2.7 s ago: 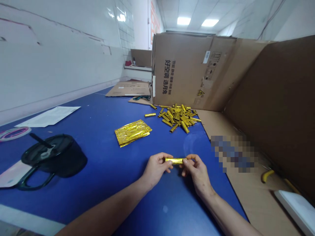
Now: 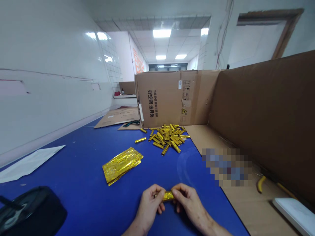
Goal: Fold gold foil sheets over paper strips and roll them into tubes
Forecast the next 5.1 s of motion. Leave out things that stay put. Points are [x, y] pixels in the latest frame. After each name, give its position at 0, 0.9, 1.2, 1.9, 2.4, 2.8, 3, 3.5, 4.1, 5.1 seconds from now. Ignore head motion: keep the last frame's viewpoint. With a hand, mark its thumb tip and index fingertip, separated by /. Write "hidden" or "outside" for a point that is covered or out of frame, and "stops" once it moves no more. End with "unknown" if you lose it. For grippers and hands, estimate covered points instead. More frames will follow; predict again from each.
rolled gold foil tube: [168, 196] [170, 196] [166, 188] [169, 200] [167, 195] [168, 189] [167, 192] [166, 189] [167, 193] [166, 190]
left hand: [167, 189]/[165, 196] [167, 189]/[165, 196] [160, 183]/[159, 188] [169, 191]/[165, 197] [163, 185]/[161, 192] [160, 188]/[159, 187] [159, 189]/[158, 189] [160, 190]/[158, 189] [163, 187]/[162, 189] [161, 183]/[161, 185]
right hand: [172, 189]/[171, 196] [174, 187]/[174, 196] [174, 187]/[173, 185] [172, 198]/[167, 201] [173, 192]/[169, 194] [174, 189]/[173, 191] [174, 192]/[173, 195] [176, 184]/[173, 189] [175, 187]/[172, 191] [181, 179]/[178, 181]

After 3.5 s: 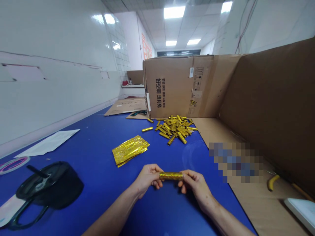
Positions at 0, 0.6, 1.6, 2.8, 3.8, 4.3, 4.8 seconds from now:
paper-backed gold foil sheet: hidden hidden hidden [132, 146] [158, 188] [137, 131] [134, 131]
paper-backed gold foil sheet: hidden hidden hidden hidden [161, 184] [133, 142] [130, 146]
left hand: [164, 176]/[163, 174] [168, 173]/[167, 175] [166, 170]/[165, 171] [138, 157]/[136, 153] [161, 168]/[164, 169] [137, 137]/[137, 138] [131, 134]/[133, 134]
right hand: [181, 172]/[178, 176] [179, 175]/[176, 178] [186, 168]/[183, 169] [181, 173]/[179, 178] [184, 172]/[182, 175] stops

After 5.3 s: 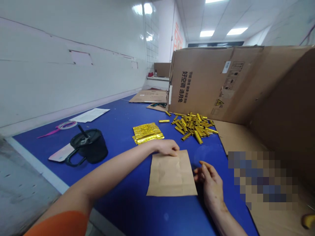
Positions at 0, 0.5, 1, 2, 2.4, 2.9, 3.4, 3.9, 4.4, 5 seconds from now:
paper-backed gold foil sheet: [172, 174] [174, 175] [190, 179] [182, 178] [183, 178] [183, 177] [184, 177] [179, 179] stops
left hand: [176, 157]/[176, 158] [186, 193]/[187, 169] [191, 194]/[196, 175] [183, 196]/[181, 164] [178, 194]/[178, 165] unknown
right hand: [202, 164]/[201, 162] [189, 173]/[187, 162] [170, 199]/[174, 173] [175, 183]/[182, 164] [175, 183]/[181, 163] [178, 181]/[179, 163] [174, 186]/[179, 167] [171, 190]/[173, 168] [173, 190]/[176, 167] [186, 177]/[191, 159]

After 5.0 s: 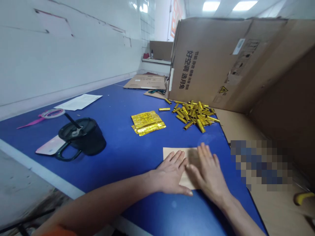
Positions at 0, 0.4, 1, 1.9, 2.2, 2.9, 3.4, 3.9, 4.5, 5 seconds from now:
paper-backed gold foil sheet: [184, 168] [184, 168] [184, 169] [179, 161] [181, 160] [183, 158] [183, 162] [180, 166] [184, 161] [182, 164]
left hand: [193, 195]/[189, 159] [192, 191]/[192, 160] [183, 178]/[184, 155] [175, 185]/[181, 156] [169, 164]/[175, 165] [173, 158]/[169, 163] [173, 157]/[173, 160] [171, 169]/[172, 152] [174, 158]/[172, 157] [176, 157]/[175, 157]
right hand: [191, 166]/[196, 148] [179, 177]/[182, 155] [191, 167]/[197, 152] [189, 172]/[185, 169] [188, 175]/[187, 163] [234, 154]/[199, 145] [198, 161]/[197, 165] [195, 166]/[194, 167] [197, 163]/[201, 150] [199, 162]/[196, 163]

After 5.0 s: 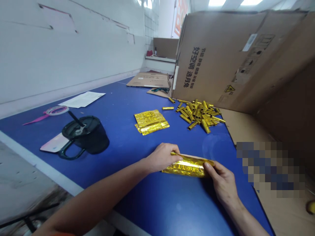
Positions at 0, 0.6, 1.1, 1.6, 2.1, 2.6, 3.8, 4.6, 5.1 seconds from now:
paper-backed gold foil sheet: [187, 166] [188, 167] [189, 166] [187, 166] [188, 165] [190, 162] [196, 167] [192, 160] [188, 164]
left hand: [181, 158]/[180, 158] [181, 159]/[180, 160] [178, 155]/[177, 156] [201, 216]/[204, 174] [202, 213]/[201, 174] [200, 202]/[202, 169] [205, 223]/[204, 182] [189, 171]/[186, 164] [179, 161]/[184, 158]
right hand: [205, 164]/[201, 165] [207, 163]/[206, 171] [206, 162]/[208, 172] [204, 161]/[206, 170] [204, 162]/[204, 167] [183, 182]/[183, 160] [194, 164]/[192, 149] [203, 156]/[199, 145] [200, 175]/[185, 163]

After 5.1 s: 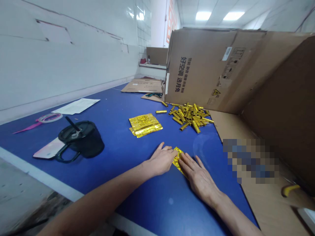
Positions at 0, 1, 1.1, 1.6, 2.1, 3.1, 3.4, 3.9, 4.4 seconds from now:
paper-backed gold foil sheet: [180, 162] [185, 162] [187, 166] [188, 164] [181, 156] [183, 153] [183, 153] [185, 154] [185, 163]
left hand: [171, 159]/[176, 157] [186, 208]/[183, 171] [191, 219]/[187, 177] [190, 215]/[187, 180] [172, 172]/[175, 162] [180, 169]/[177, 148] [180, 167]/[177, 148] [174, 149]/[173, 152] [174, 151]/[174, 151]
right hand: [191, 171]/[177, 161] [196, 159]/[198, 151] [197, 158]/[202, 148] [180, 181]/[177, 160] [189, 174]/[189, 155] [189, 170]/[189, 155] [194, 164]/[190, 160] [200, 156]/[198, 163] [199, 158]/[199, 162]

